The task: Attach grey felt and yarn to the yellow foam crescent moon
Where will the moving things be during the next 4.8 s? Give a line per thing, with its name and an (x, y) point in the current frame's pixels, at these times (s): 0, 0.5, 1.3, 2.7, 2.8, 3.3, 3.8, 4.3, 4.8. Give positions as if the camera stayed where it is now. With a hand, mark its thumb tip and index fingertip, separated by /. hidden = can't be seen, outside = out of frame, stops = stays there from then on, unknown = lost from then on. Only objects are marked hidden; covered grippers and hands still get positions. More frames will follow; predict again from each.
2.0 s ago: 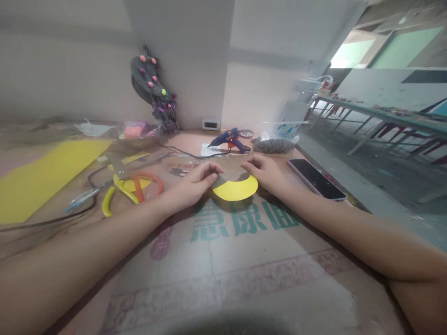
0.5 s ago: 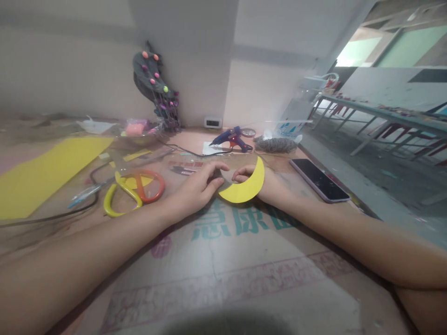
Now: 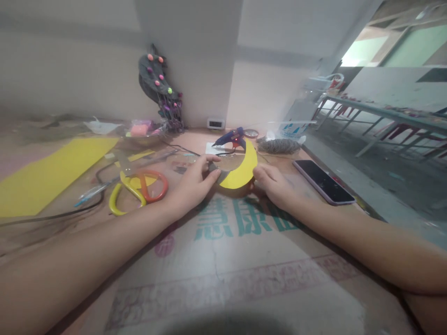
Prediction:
yellow foam crescent moon with grey yarn: (241, 175) (246, 169) (245, 169) (232, 154) (233, 154) (230, 153) (237, 163) (244, 188) (242, 189)
small metal thread snips: hidden hidden hidden hidden hidden hidden (239, 192) (257, 198) (252, 200)
left hand: (219, 172)/(220, 162) (226, 174)/(220, 184) (227, 176)/(224, 183) (210, 156)/(207, 170) (210, 157)/(208, 170) (208, 155)/(206, 170) (216, 163)/(209, 177) (227, 176)/(217, 190) (228, 176)/(216, 192)
right hand: (247, 168)/(248, 182) (242, 170)/(247, 180) (241, 171)/(247, 182) (219, 205)/(210, 183) (220, 203)/(210, 183) (220, 190)/(209, 179) (252, 193)/(238, 192) (246, 195)/(247, 184) (244, 200)/(244, 179)

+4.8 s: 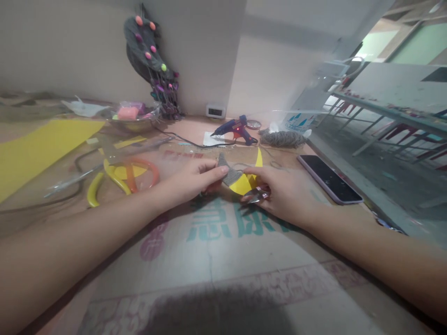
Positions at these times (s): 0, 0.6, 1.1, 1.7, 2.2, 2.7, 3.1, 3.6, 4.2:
yellow foam crescent moon with grey yarn: (244, 184) (247, 201) (246, 204) stops
small metal thread snips: (254, 196) (250, 188) (248, 191) (247, 192) (248, 192) (246, 194) stops
left hand: (229, 169)/(214, 187) (233, 181)/(217, 193) (234, 182)/(215, 194) stops
right hand: (245, 196)/(246, 173) (254, 187)/(246, 182) (249, 190)/(247, 188) (248, 191)/(246, 190) (249, 191)/(247, 189) (247, 196)/(245, 194) stops

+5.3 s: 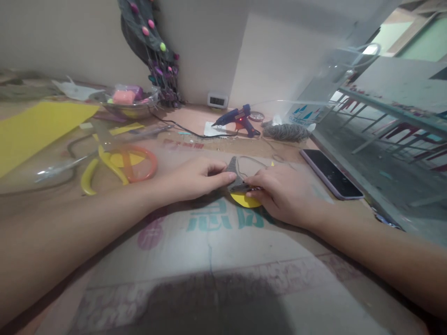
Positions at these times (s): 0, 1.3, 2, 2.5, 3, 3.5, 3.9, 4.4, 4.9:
yellow foam crescent moon with grey yarn: (246, 199) (246, 198) (246, 199) (246, 199) (247, 193) (248, 177) (249, 176) (248, 177) (247, 191)
small metal thread snips: (248, 188) (247, 192) (247, 190) (246, 188) (252, 190) (251, 201) (250, 201) (250, 201) (248, 184)
left hand: (238, 178)/(218, 187) (238, 176)/(219, 186) (238, 178)/(218, 187) (237, 177)/(218, 187) (237, 171)/(219, 185) (236, 167)/(218, 180) (237, 176)/(226, 184) (229, 173)/(219, 184) (233, 178)/(219, 186)

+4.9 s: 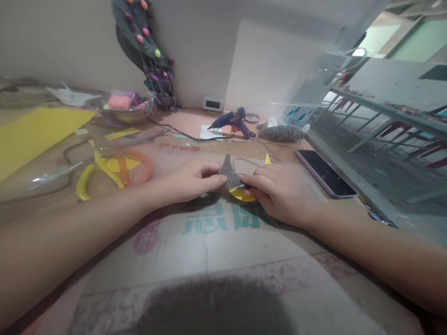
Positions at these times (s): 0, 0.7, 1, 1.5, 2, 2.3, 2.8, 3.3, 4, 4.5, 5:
small metal thread snips: (243, 186) (242, 187) (241, 188) (241, 188) (242, 188) (242, 188) (240, 189) (242, 188) (241, 189) (241, 190) (255, 191)
right hand: (247, 186)/(244, 184) (244, 186)/(245, 186) (245, 187)/(245, 189) (243, 188)/(245, 190) (246, 187)/(245, 188) (244, 188)/(243, 189) (243, 189)/(246, 193) (246, 187)/(244, 185) (243, 189)/(246, 192) (244, 190)/(244, 190) (253, 186)/(246, 178)

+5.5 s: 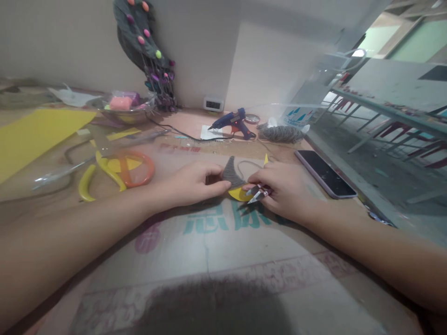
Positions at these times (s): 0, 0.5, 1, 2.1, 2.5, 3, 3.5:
yellow foam crescent moon with grey yarn: (240, 193) (244, 187) (257, 170) (230, 216) (231, 215) (229, 220) (225, 215)
small metal thread snips: (256, 195) (265, 188) hidden (260, 186) (263, 182) stops
left hand: (231, 186)/(218, 193) (231, 182)/(223, 188) (226, 166)/(229, 169) (230, 182)/(219, 191) (239, 180)/(230, 191) (241, 183)/(234, 196) (239, 182)/(223, 193)
right hand: (245, 186)/(252, 188) (253, 179)/(253, 174) (271, 163)/(273, 164) (241, 187)/(239, 189) (242, 189)/(249, 194) stops

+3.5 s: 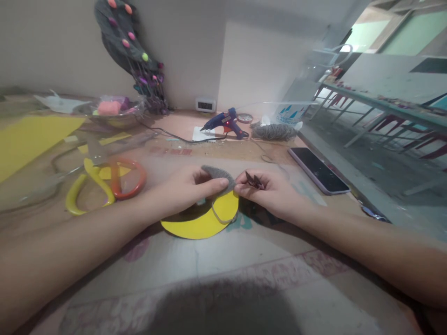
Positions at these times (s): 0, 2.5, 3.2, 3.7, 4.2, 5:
yellow foam crescent moon with grey yarn: (215, 218) (214, 219) (216, 221) (208, 225) (213, 221) (214, 227)
small metal thread snips: (254, 181) hidden hidden hidden hidden (241, 184)
left hand: (229, 183)/(214, 195) (229, 186)/(224, 198) (231, 189)/(225, 200) (231, 190)/(222, 201) (230, 184)/(217, 198) (228, 187)/(219, 199)

